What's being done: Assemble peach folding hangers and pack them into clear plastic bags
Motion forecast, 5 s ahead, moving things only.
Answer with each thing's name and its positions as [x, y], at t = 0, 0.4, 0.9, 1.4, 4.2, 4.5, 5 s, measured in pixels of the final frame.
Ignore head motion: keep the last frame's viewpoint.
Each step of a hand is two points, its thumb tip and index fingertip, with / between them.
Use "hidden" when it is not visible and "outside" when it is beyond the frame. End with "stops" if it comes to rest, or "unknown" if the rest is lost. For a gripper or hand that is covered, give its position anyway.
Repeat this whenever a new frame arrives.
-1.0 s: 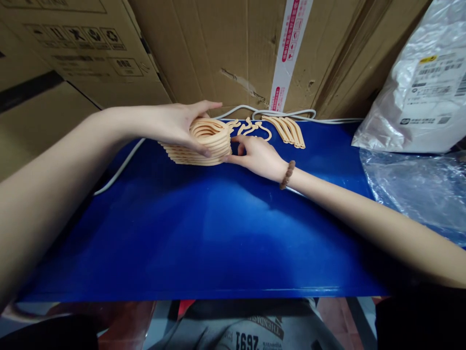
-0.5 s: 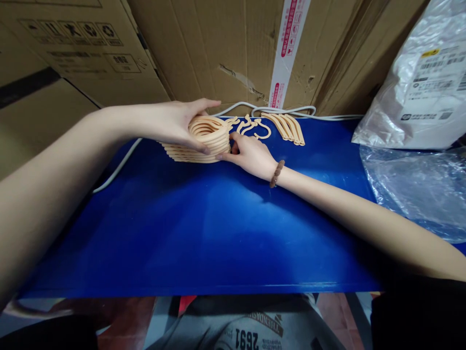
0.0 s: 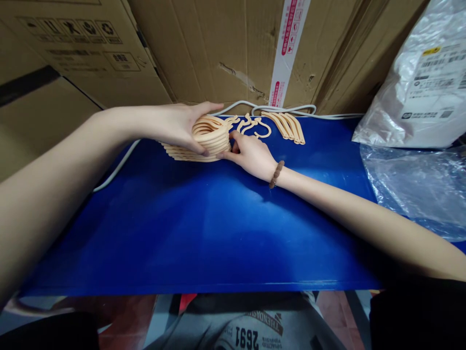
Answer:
left hand: [210, 154]/[221, 106] [203, 155]/[223, 111] [207, 155]/[226, 116] [206, 153]/[227, 116] unknown
right hand: [219, 153]/[228, 145] [218, 157]/[227, 145] [216, 154]/[226, 145] [219, 154]/[226, 144] [217, 158]/[227, 137] [213, 156]/[224, 135] [216, 154]/[223, 142]

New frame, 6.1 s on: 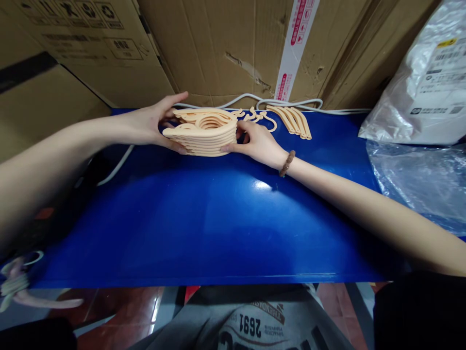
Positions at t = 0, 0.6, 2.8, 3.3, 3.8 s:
left hand: [186, 153]/[185, 93] [184, 142]/[177, 84] unknown
right hand: [221, 150]/[229, 136] [223, 140]/[228, 124] [220, 152]/[228, 141] [271, 188]/[271, 174] [282, 191]/[276, 179]

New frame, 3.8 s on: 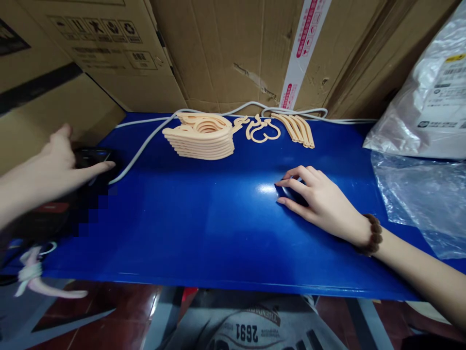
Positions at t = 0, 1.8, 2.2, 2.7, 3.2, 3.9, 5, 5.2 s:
peach hanger hook: [272, 129] [272, 129] [272, 129] [272, 129] [272, 129] [272, 129] [292, 154] [281, 183]
peach hanger hook: [240, 122] hidden [235, 124] [241, 124] [250, 139] stops
left hand: [117, 157]/[64, 125] [257, 199]/[264, 179] [257, 199]/[264, 179] [258, 199]/[264, 179] [258, 199]/[264, 179] [258, 200]/[264, 179] [257, 200]/[264, 181] [260, 210]/[272, 185]
right hand: [281, 199]/[277, 187] [215, 124]/[212, 126] [223, 121]/[221, 123] [249, 116]/[244, 122] [232, 122]/[223, 128] [261, 118]/[256, 130] [298, 164]/[295, 163] [292, 198]/[287, 196]

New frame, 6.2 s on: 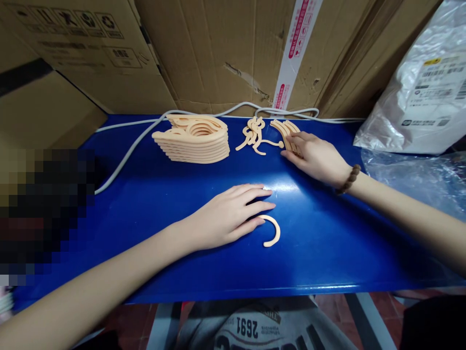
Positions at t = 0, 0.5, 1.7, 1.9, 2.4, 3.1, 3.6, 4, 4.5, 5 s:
peach hanger hook: [271, 227] [268, 223] [251, 244] [261, 231] [278, 179] [286, 164] [287, 164] [289, 170] [288, 173] [286, 176]
peach hanger arm: [293, 133] [307, 147] [272, 206] [264, 200] [241, 207] [242, 198] [244, 196] stops
peach hanger arm: [299, 133] [313, 146] [277, 198] [284, 196] stops
left hand: [264, 220]/[275, 208] [262, 218]/[271, 202] [260, 188]/[256, 181] [262, 192]/[260, 180] [262, 197]/[253, 189] [261, 192]/[265, 183] [263, 192]/[265, 187] [264, 192]/[266, 189] [265, 195]/[270, 190] [264, 197]/[271, 189]
right hand: [283, 152]/[285, 142] [303, 154]/[301, 141] [258, 251]/[262, 251] [270, 220]/[262, 219] [276, 179]/[271, 174] [287, 164]/[292, 152] [287, 165]/[287, 158] [284, 170]/[285, 163] [284, 171]/[284, 162] [281, 176]/[283, 167]

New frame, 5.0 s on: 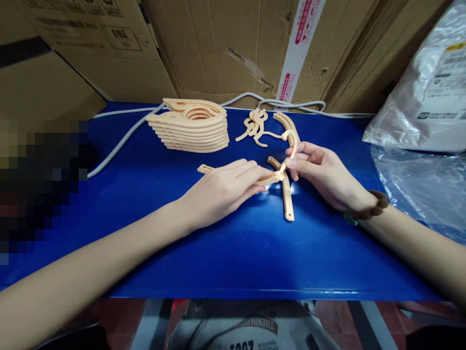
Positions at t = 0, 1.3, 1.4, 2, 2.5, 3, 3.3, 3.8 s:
peach hanger hook: [290, 154] [287, 154] [287, 155] [287, 156] [269, 141] [256, 144] [252, 144] [260, 153]
peach hanger arm: [242, 180] [240, 176] [240, 176] [239, 178] [241, 185] [233, 188] [232, 188] [235, 193]
peach hanger arm: [287, 190] [287, 190] [287, 190] [287, 190] [287, 186] [283, 172] [287, 176] [286, 188]
left hand: [264, 187]/[272, 178] [265, 185]/[270, 170] [265, 186]/[270, 170] [264, 184]/[269, 170] [266, 178]/[258, 170] [260, 169]/[253, 173] [259, 167]/[262, 168] [263, 166]/[269, 173]
right hand: [284, 162]/[287, 155] [282, 162]/[279, 134] [282, 163]/[278, 135] [282, 163]/[278, 134] [277, 179]/[284, 169] [286, 171]/[280, 171] [283, 174]/[277, 174] [271, 187]/[274, 188]

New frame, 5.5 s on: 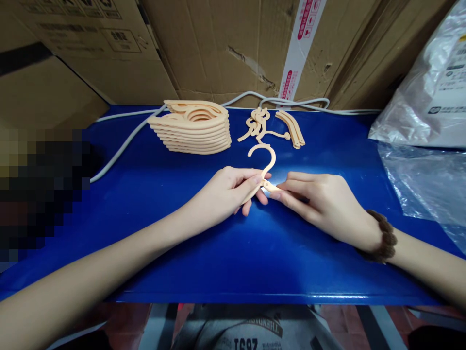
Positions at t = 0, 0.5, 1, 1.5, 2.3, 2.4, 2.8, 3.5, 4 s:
peach hanger hook: [267, 159] [266, 159] [270, 165] [272, 164] [268, 164] [268, 164] [270, 167] [276, 164] [284, 168]
peach hanger arm: [241, 200] [240, 201] [227, 201] [222, 188] [221, 187] [222, 187] [222, 186] [237, 196] [262, 199]
peach hanger arm: [293, 195] [293, 196] [294, 197] [295, 186] [285, 164] [285, 164] [282, 165] [284, 159] [281, 155]
left hand: [266, 176]/[273, 183] [266, 179]/[269, 197] [264, 191]/[261, 197] [260, 191]/[249, 190] [262, 191]/[243, 191] [261, 192]/[243, 193] [261, 195]/[243, 197] [269, 205]/[255, 202] [267, 204]/[259, 202]
right hand: [274, 193]/[274, 200] [274, 193]/[278, 203] [273, 196]/[277, 201] [274, 192]/[281, 191] [282, 182]/[276, 176] [281, 181]/[276, 174] [279, 184]/[273, 174] [286, 175]/[280, 176] [298, 169]/[291, 171]

